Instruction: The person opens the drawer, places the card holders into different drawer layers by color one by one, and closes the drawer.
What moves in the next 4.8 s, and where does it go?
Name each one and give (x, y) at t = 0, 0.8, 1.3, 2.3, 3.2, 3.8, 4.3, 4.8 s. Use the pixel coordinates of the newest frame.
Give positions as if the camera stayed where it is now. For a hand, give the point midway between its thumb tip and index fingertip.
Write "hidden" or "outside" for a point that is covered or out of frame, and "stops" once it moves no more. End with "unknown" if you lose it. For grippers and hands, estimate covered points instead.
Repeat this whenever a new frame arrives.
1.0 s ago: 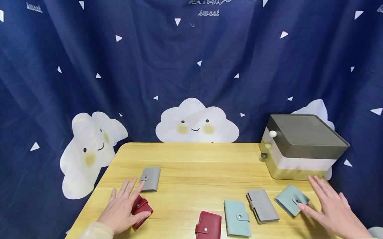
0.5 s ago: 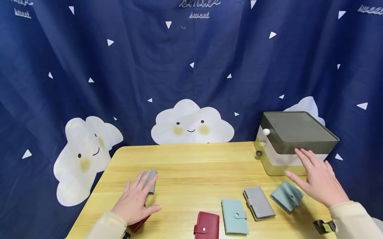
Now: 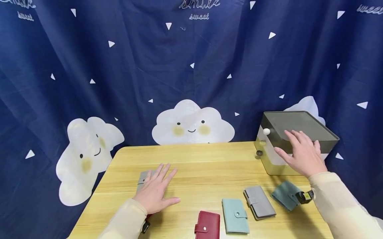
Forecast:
three-tier drawer box: (292, 142) (292, 142) (292, 142) (296, 141) (285, 143) (274, 144) (263, 145) (253, 145)
right hand: (281, 140) (275, 135) (277, 135) (279, 136) (270, 140) (261, 142) (251, 144) (243, 145)

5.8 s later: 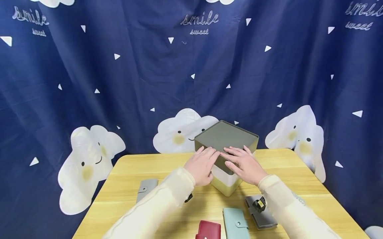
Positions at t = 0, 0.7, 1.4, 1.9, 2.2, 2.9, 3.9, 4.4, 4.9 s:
three-tier drawer box: (226, 156) (226, 158) (225, 158) (225, 158) (220, 158) (214, 159) (205, 158) (198, 156) (197, 154)
dark gray drawer with white knob: hidden (213, 159) (213, 159) (213, 160) (210, 161) (208, 165) (204, 164) (199, 160) (198, 159)
left hand: (215, 162) (210, 135) unknown
right hand: (222, 159) (234, 145) unknown

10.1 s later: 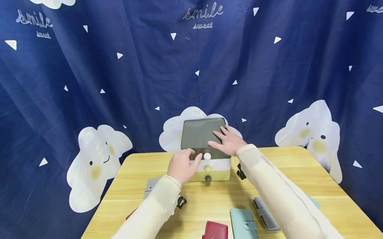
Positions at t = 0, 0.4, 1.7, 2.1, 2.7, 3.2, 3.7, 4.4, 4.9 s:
dark gray drawer with white knob: (207, 153) (207, 153) (205, 153) (205, 153) (206, 155) (207, 161) (206, 164) (209, 171) (210, 172)
left hand: (197, 155) (205, 163) (208, 158) (208, 157) (209, 161) (210, 172) (209, 179) (213, 195) (214, 197)

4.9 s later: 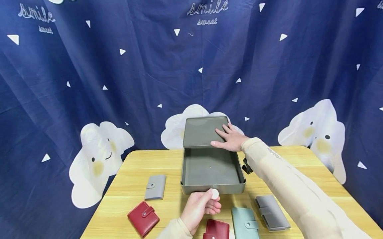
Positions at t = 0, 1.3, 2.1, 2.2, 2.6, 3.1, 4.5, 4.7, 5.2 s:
left hand: (217, 197) (183, 193) (147, 184) (143, 185) (131, 193) (131, 208) (134, 217) (135, 214) (135, 209)

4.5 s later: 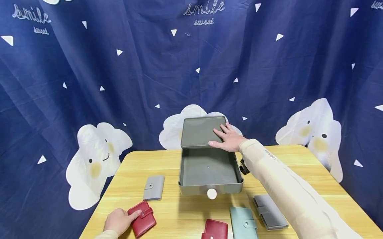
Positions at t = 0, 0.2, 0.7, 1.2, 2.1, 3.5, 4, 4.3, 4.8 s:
red card holder: (142, 218) (142, 217) (141, 216) (141, 217) (146, 198) (182, 163) (199, 160) (208, 159) (212, 160)
left hand: (132, 218) (134, 215) (133, 210) (133, 210) (139, 190) (175, 153) (192, 151) (202, 150) (206, 152)

